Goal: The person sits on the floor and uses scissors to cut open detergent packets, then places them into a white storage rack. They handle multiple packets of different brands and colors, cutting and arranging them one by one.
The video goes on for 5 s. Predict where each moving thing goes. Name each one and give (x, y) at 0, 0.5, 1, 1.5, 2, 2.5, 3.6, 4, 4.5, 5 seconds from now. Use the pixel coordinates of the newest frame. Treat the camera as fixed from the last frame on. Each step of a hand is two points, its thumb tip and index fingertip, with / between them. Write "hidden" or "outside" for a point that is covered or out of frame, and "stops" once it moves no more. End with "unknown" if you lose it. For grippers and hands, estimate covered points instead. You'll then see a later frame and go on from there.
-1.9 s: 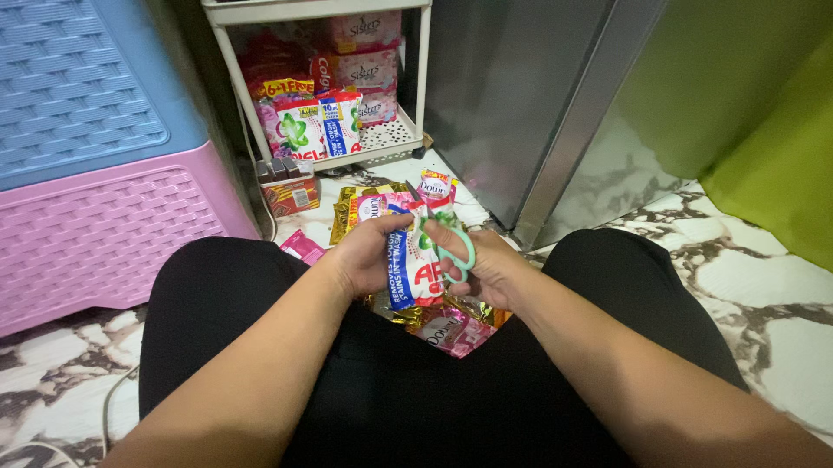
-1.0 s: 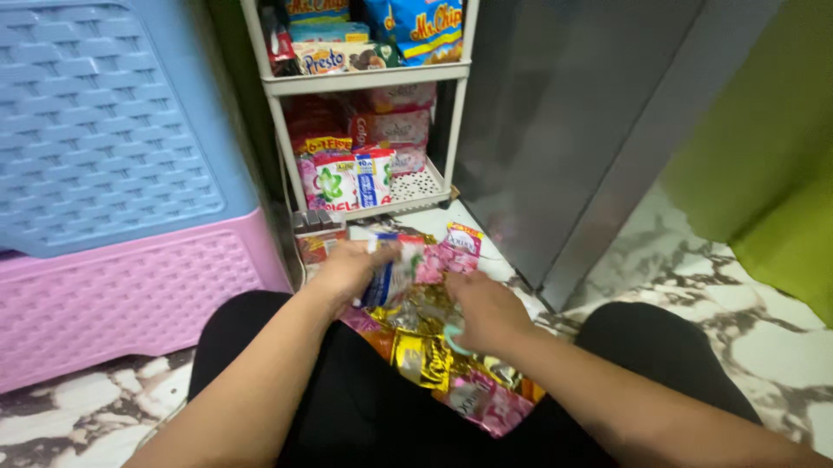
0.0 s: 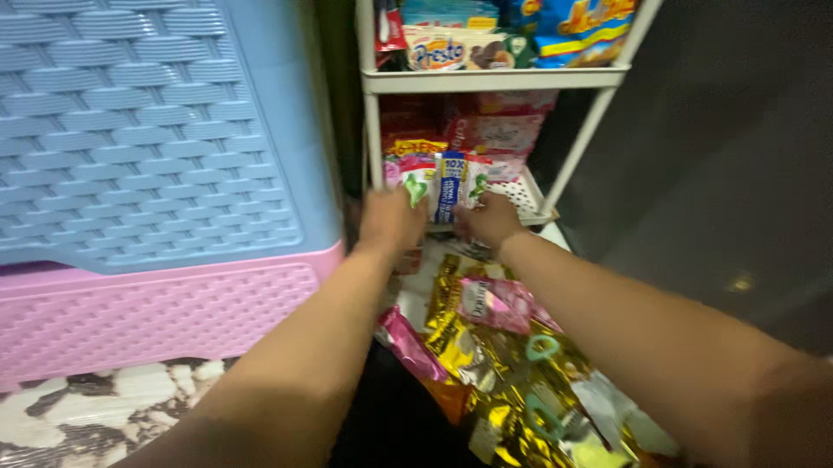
Ariel detergent packet: (436, 192) (417, 186) (405, 183) (410, 182) (416, 184) (417, 187) (414, 197) stops
Ariel detergent packet: (601, 403) (601, 403) (601, 403) (601, 403) (601, 403) (601, 403) (601, 403) (617, 423) (565, 354) (512, 296)
left hand: (427, 199)/(405, 202) (422, 234)/(396, 218) (417, 228)/(412, 217) (429, 246)/(407, 219) (421, 251)/(406, 213) (423, 250)/(405, 223) (525, 324)/(522, 316) (608, 362)/(599, 346) (584, 318)/(575, 311) (500, 298)/(493, 284)
right hand: (452, 209)/(461, 217) (412, 216)/(433, 203) (402, 214)/(422, 200) (421, 226)/(415, 215) (411, 258)/(405, 216) (421, 263)/(418, 218) (586, 375)/(584, 345) (612, 403)/(614, 394) (572, 350)/(556, 347) (517, 318)/(506, 309)

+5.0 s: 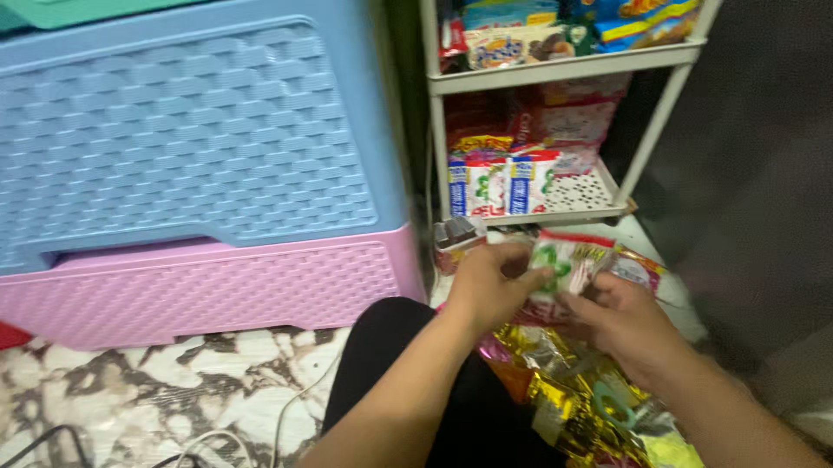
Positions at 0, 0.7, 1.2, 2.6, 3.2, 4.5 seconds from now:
Ariel detergent packet: (564, 276) (549, 221) (506, 186) (493, 183) (495, 184) (527, 284)
pink Downy sachet: (493, 348) (493, 348) (493, 348) (493, 348) (493, 348) (580, 364)
pink Downy sachet: (551, 294) (551, 294) (551, 294) (551, 294) (551, 294) (689, 395)
left hand: (550, 273)/(544, 261) (506, 224)/(493, 210) (511, 230)/(470, 205) (491, 241)/(473, 182) (501, 227)/(491, 181) (552, 337)/(552, 334)
right hand: (569, 298)/(559, 291) (557, 228)/(569, 213) (517, 187)/(521, 186) (493, 196)/(491, 184) (528, 200)/(545, 174) (682, 391)/(672, 385)

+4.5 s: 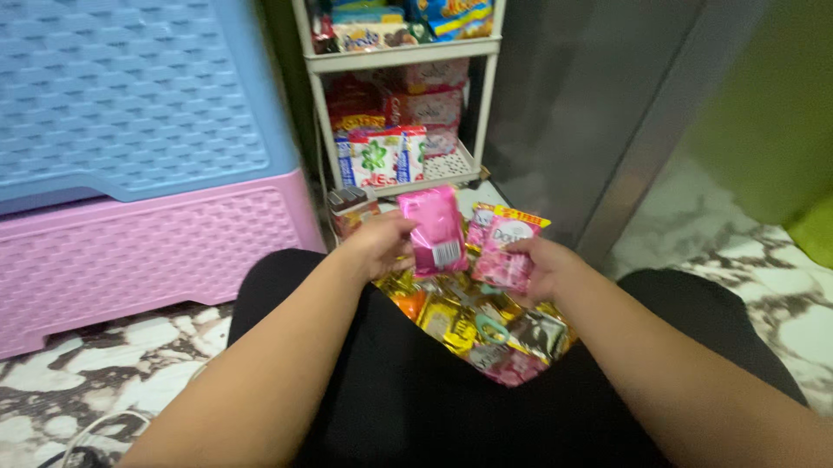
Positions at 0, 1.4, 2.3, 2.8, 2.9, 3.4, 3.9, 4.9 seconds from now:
pink Downy sachet: (433, 231) (417, 230) (433, 242) (417, 237) (408, 231) (409, 228) (397, 216) (431, 226)
pink Downy sachet: (509, 250) (414, 224) (431, 239) hidden hidden hidden hidden hidden
pink Downy sachet: (508, 364) (511, 368) (509, 225) (419, 237) (409, 231) (410, 227) (399, 216) (436, 237)
pink Downy sachet: (480, 225) (480, 225) (480, 225) (480, 225) (480, 225) (480, 225) (480, 225) (502, 192)
white and silver Dove sachet strip: hidden hidden (451, 303) (451, 303) (451, 303) (456, 292) (464, 283) (464, 283)
gold foil sachet strip: (446, 322) (446, 322) (446, 322) (446, 322) (446, 322) (495, 306) (491, 310) (481, 334)
left hand: (416, 222)/(419, 224) (424, 210)/(425, 209) (429, 215)/(439, 220) (416, 209)/(431, 216) (406, 207)/(419, 213) (404, 200)/(411, 202) (387, 193)/(393, 196) (433, 205)/(446, 213)
right hand: (506, 250)/(503, 252) (512, 362)/(515, 347) (516, 225)/(511, 211) (496, 261)/(513, 243) (503, 303)/(520, 286) (471, 284)/(476, 265) (467, 270)/(469, 260) (512, 177)/(508, 185)

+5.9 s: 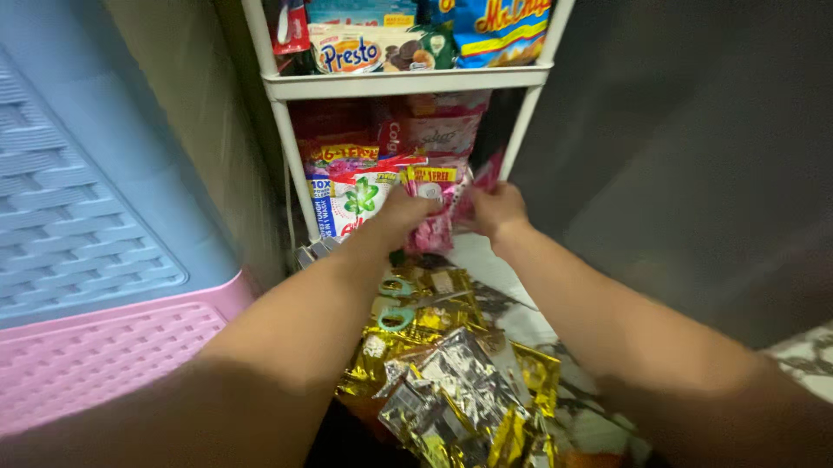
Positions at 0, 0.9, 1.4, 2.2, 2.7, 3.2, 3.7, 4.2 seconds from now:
pink Downy sachet: (429, 208) (412, 208) (415, 206) (434, 210) (420, 213) (426, 204) (426, 196) (434, 172)
pink Downy sachet: (432, 205) (410, 203) (416, 200) (448, 157) (438, 158) (436, 152) stops
pink Downy sachet: (479, 186) (457, 165) (457, 161) (464, 152) (467, 148) (467, 148) hidden hidden
left hand: (442, 208)/(431, 203) (423, 205)/(421, 199) (426, 192)/(422, 190) (445, 216)/(442, 186) (431, 224)/(426, 195) (441, 199)/(438, 192) (441, 170)/(438, 183) (434, 166)/(421, 174)
right hand: (469, 190)/(468, 190) (446, 191)/(456, 179) (446, 176)/(437, 194) (462, 180)/(460, 180) (434, 172)/(425, 175) (446, 165)/(439, 160) (443, 193)/(440, 188) (473, 176)/(473, 172)

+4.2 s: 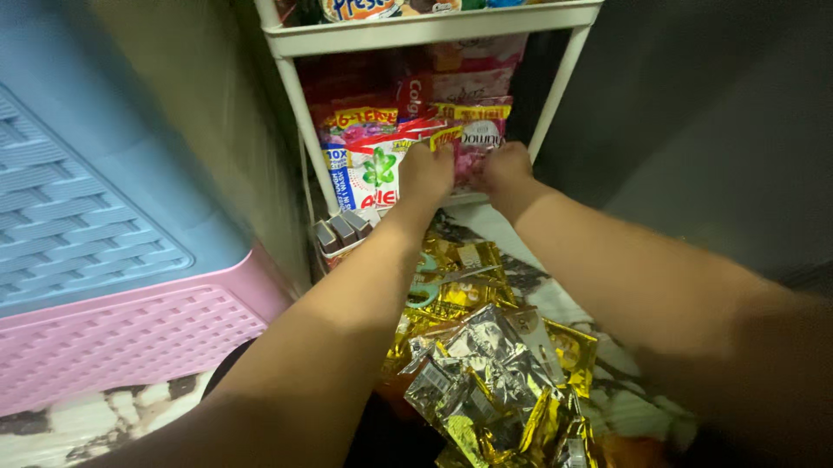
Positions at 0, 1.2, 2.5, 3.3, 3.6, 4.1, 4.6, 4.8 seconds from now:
pink Downy sachet: (449, 149) (478, 138) (511, 129) (491, 132) (491, 128) (541, 277) stops
gold foil sachet strip: (501, 416) (501, 416) (501, 416) (501, 416) (501, 416) (501, 416) outside outside
left hand: (449, 143)/(435, 152) (448, 149)/(438, 122) (456, 194)/(454, 136) (457, 209)/(450, 137) (459, 204)/(455, 131) (508, 399)/(479, 337) outside/(484, 389) outside/(437, 379)
right hand: (492, 152)/(492, 147) (473, 149)/(493, 137) (460, 136)/(520, 136) (465, 147)/(524, 111) (468, 138)/(514, 110) (493, 331)/(499, 301) outside/(546, 398) outside/(594, 410)

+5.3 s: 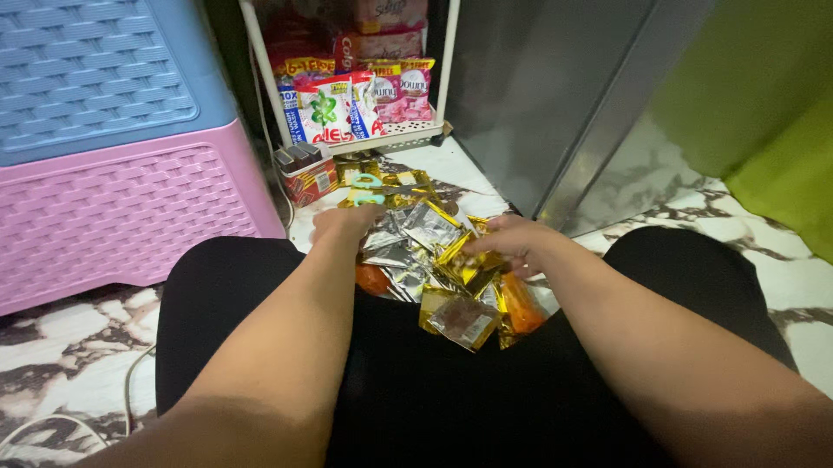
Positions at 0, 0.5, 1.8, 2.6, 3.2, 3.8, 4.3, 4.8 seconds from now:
white and silver Dove sachet strip: (416, 237) (429, 230) (411, 170) (377, 205) (424, 234) (430, 211) (484, 207) (448, 209)
gold foil sachet strip: (466, 286) (472, 300) (493, 225) (517, 349) stops
left hand: (385, 211)/(353, 229) (404, 227)/(393, 208) (399, 163)/(396, 160) (382, 184)/(396, 186) (420, 198)/(445, 212) (403, 194)/(374, 163) (406, 268)/(405, 250) (353, 186)/(353, 174)
right hand: (468, 250)/(484, 237) (466, 237)/(468, 215) (494, 188)/(485, 181) (541, 172)/(528, 178) (505, 198)/(488, 195) (496, 152)/(494, 153) (589, 63)/(584, 62) (573, 163)/(567, 151)

